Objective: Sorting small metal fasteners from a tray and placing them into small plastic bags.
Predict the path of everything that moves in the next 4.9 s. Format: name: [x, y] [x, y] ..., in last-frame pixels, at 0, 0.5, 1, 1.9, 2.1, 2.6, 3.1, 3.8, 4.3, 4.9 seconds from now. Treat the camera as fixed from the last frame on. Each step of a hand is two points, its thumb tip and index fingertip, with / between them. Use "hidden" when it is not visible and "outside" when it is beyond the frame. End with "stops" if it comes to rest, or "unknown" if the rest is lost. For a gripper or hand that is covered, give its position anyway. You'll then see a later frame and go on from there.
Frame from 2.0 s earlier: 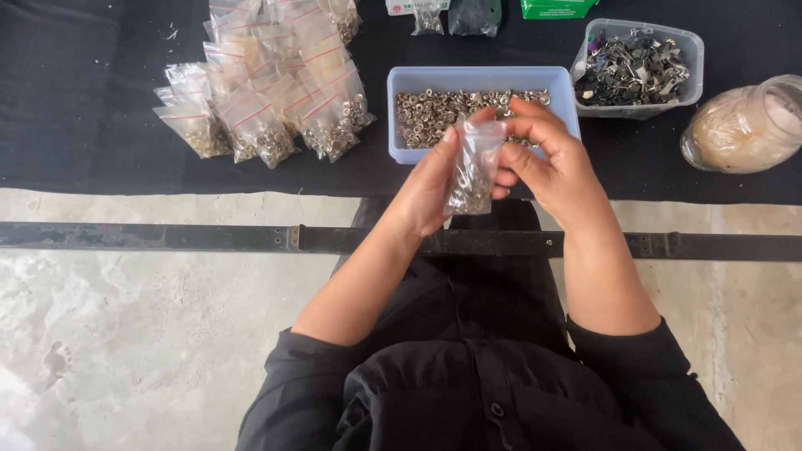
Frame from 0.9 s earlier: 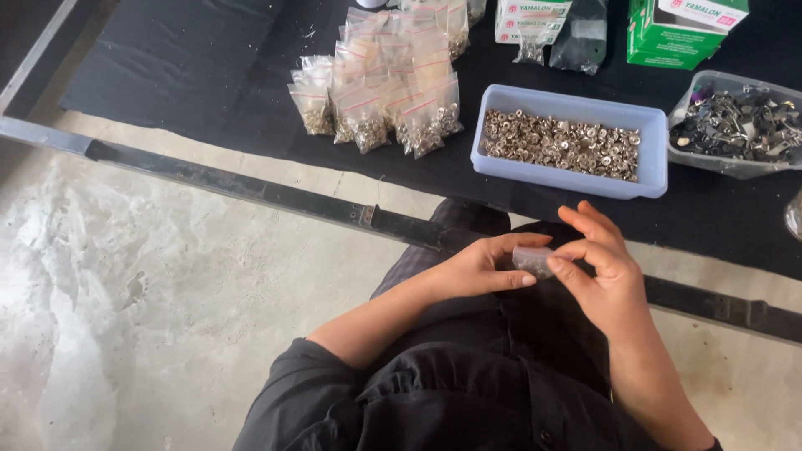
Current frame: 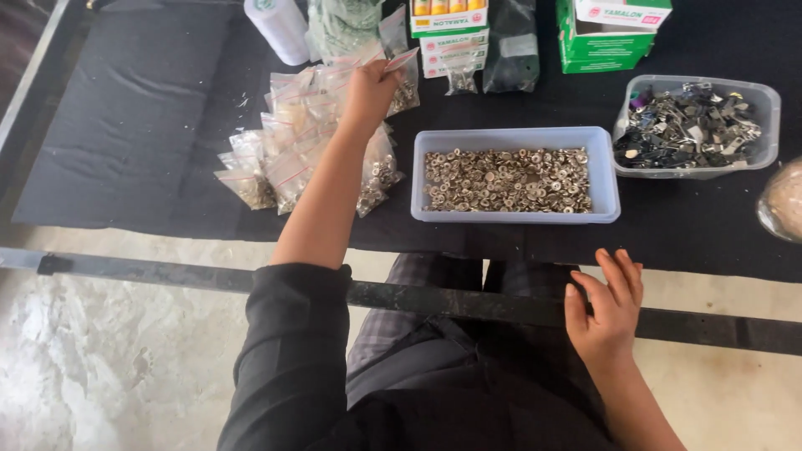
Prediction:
small clear zip bag: hidden hidden hidden hidden outside outside [560, 245] [499, 270] [497, 303] [486, 316]
left hand: [400, 72]/[389, 88] [369, 66]/[368, 44] [416, 266]/[389, 215] [421, 260]/[394, 212] [419, 258]/[392, 213] [420, 258]/[394, 215] [556, 327]/[529, 235] [498, 286]/[488, 284] [487, 317]/[480, 307] [494, 332]/[498, 319]
right hand: [573, 285]/[575, 275] [574, 283]/[574, 274] [661, 269]/[670, 276] outside outside outside [628, 254]/[585, 251] [566, 299]/[575, 289] [508, 319]/[509, 308] [495, 326]/[490, 322]

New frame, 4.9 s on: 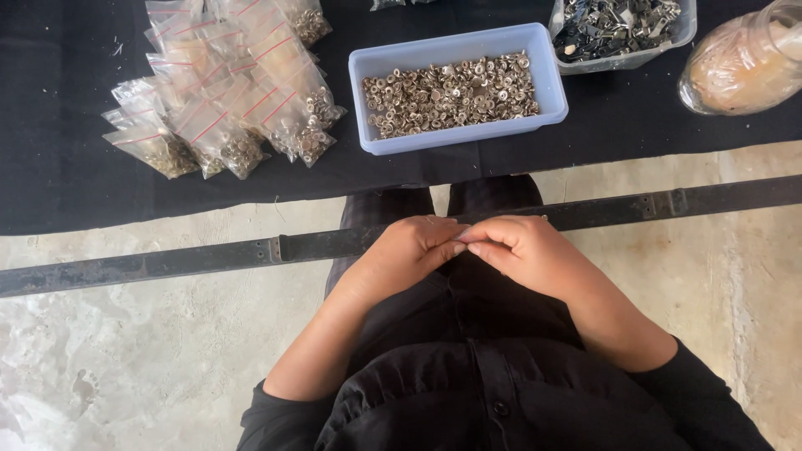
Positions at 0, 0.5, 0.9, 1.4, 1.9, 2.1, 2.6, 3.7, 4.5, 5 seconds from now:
small clear zip bag: [461, 236] [463, 267] [453, 264] [420, 247] [412, 249] [410, 249] [413, 248] [409, 211] [420, 56] [427, 57]
handful of silver fasteners: hidden hidden hidden hidden hidden hidden [454, 103] [491, 87] [476, 84] [486, 73]
left hand: [472, 248]/[473, 236] [472, 294]/[483, 261] [469, 294]/[483, 263] [414, 247]/[439, 226] [408, 252]/[434, 239] [406, 252]/[432, 240] [409, 249]/[435, 238] [401, 210]/[427, 189] [423, 50]/[414, 31] [435, 58]/[426, 35]
right hand: [471, 243]/[465, 241] [482, 273]/[494, 292] [468, 290]/[495, 290] [512, 78]/[499, 68] [472, 97]/[478, 103] [446, 121]/[463, 98] [436, 131]/[445, 106] [486, 74]/[483, 68] [474, 67]/[469, 61] [485, 61]/[482, 50]

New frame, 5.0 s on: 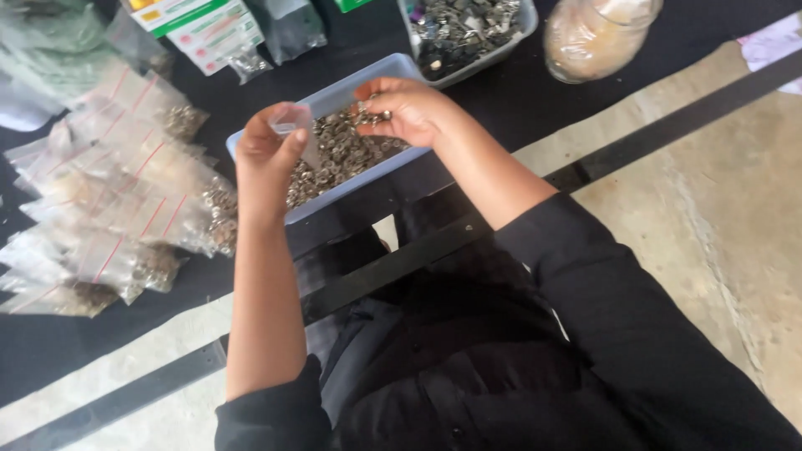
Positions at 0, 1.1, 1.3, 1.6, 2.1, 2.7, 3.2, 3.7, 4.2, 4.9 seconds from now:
small clear zip bag: [297, 130] [297, 141] [299, 141] [298, 141] [299, 141] [299, 142] [299, 141] [296, 142] [297, 144] [283, 153]
round clear jar: [598, 34] [598, 34] [598, 34] [598, 34] [598, 34] [598, 34] [599, 30] [546, 83] [492, 102] [465, 121]
handful of silver fasteners: [370, 115] [369, 117] [368, 113] [368, 112] [371, 111] [367, 132] hidden hidden hidden hidden
left hand: [303, 131]/[290, 109] [306, 139]/[294, 119] [308, 140]/[297, 120] [307, 139]/[296, 121] [308, 139]/[299, 120] [309, 141]/[299, 123] [309, 141]/[300, 122] [307, 140]/[300, 126] [307, 142]/[299, 126] [293, 153]/[279, 132]
right hand: [363, 106]/[357, 96] [363, 112]/[356, 100] [369, 120]/[356, 99] [366, 111]/[352, 96] [369, 101]/[357, 92] [361, 129]/[349, 115] [596, 46]/[615, 32] [561, 105]/[569, 90] [507, 125]/[512, 112] [398, 121]/[382, 119]

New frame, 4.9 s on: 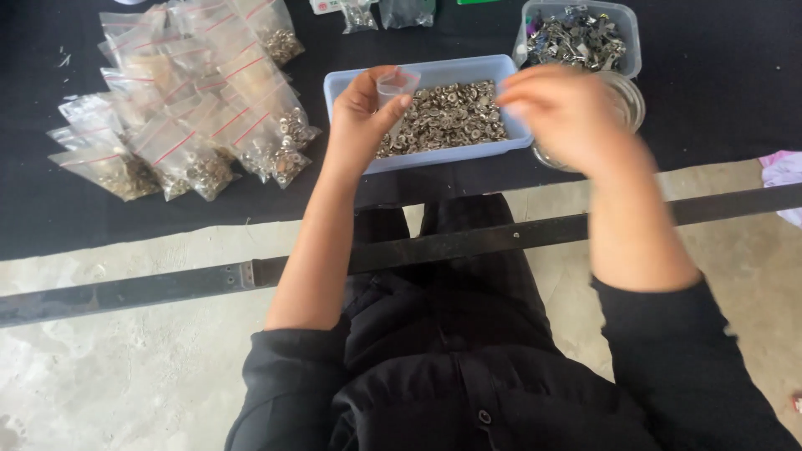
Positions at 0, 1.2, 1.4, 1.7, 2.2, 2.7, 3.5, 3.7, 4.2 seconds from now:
handful of silver fasteners: hidden [451, 105] [454, 96] [448, 80] [428, 64] stops
left hand: [409, 97]/[400, 75] [412, 105]/[403, 82] [415, 108]/[405, 86] stops
right hand: [515, 102]/[499, 96] [446, 104]/[442, 96] [455, 90]/[448, 80] [451, 85]/[442, 70] [425, 81]/[409, 74] [429, 86]/[409, 78] [425, 85]/[405, 81] stops

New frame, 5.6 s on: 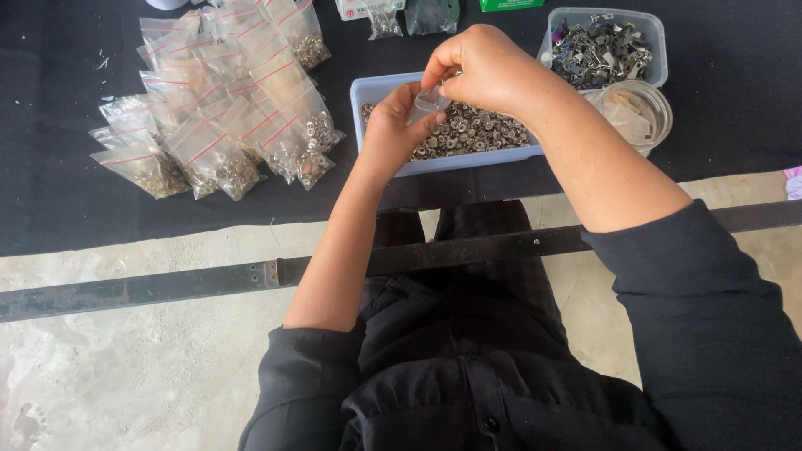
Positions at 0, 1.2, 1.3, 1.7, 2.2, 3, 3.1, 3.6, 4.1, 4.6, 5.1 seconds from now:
handful of silver fasteners: hidden hidden hidden [484, 107] [454, 81] [445, 85] hidden hidden hidden hidden hidden
handful of silver fasteners: hidden hidden hidden hidden hidden hidden hidden hidden hidden [455, 133] [479, 118]
left hand: [443, 116]/[436, 91] [442, 115]/[433, 93] [442, 115]/[433, 95] [441, 115]/[433, 93] [443, 117]/[435, 94] [444, 115]/[436, 92] [444, 114]/[436, 92] [433, 104]/[429, 87] [416, 94]/[419, 72] [441, 108]/[435, 89] [433, 110]/[427, 91]
right hand: [447, 89]/[427, 91] [480, 145]/[464, 131] [487, 134]/[464, 132] [483, 111]/[477, 102] [453, 84]/[444, 74] [456, 89]/[429, 80] [455, 90]/[428, 80] [466, 89]/[438, 69] [474, 101]/[462, 89] [458, 150]/[450, 140] [481, 116]/[471, 107]

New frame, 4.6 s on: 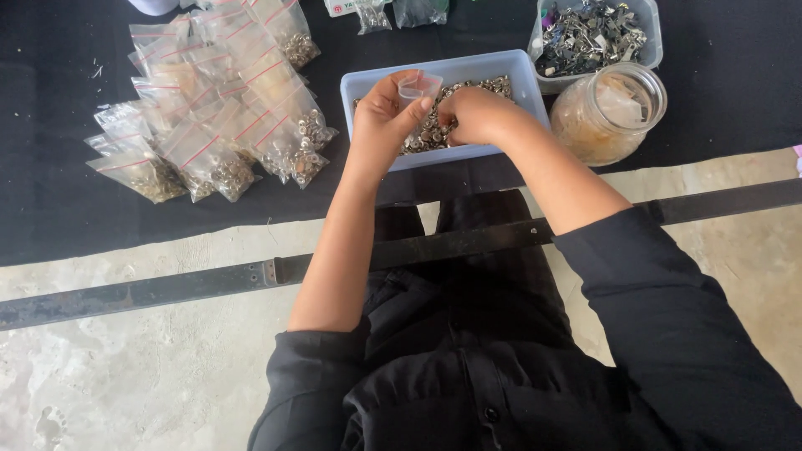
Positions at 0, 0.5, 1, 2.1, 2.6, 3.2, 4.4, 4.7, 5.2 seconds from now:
small clear zip bag: [419, 95] [414, 99] [420, 103] [421, 101] [422, 103] [423, 104] [434, 103] [441, 113] [354, 38]
handful of silver fasteners: [449, 124] [472, 107] [483, 97] [471, 74] [432, 85] [426, 92] hidden hidden hidden
left hand: [430, 99]/[424, 79] [422, 101]/[416, 82] [428, 107]/[423, 88] [431, 109]/[425, 88] [434, 112]/[428, 90] [435, 113]/[429, 90] [442, 133]/[455, 119] [453, 139]/[458, 98] [350, 20]/[363, 23]
right hand: [452, 141]/[444, 131] [474, 106]/[464, 96] [483, 93]/[475, 86] [470, 69]/[461, 63] [435, 88]/[418, 90] [431, 87]/[417, 87] [447, 91]/[447, 79] [453, 97]/[465, 100] [502, 174]/[499, 146]

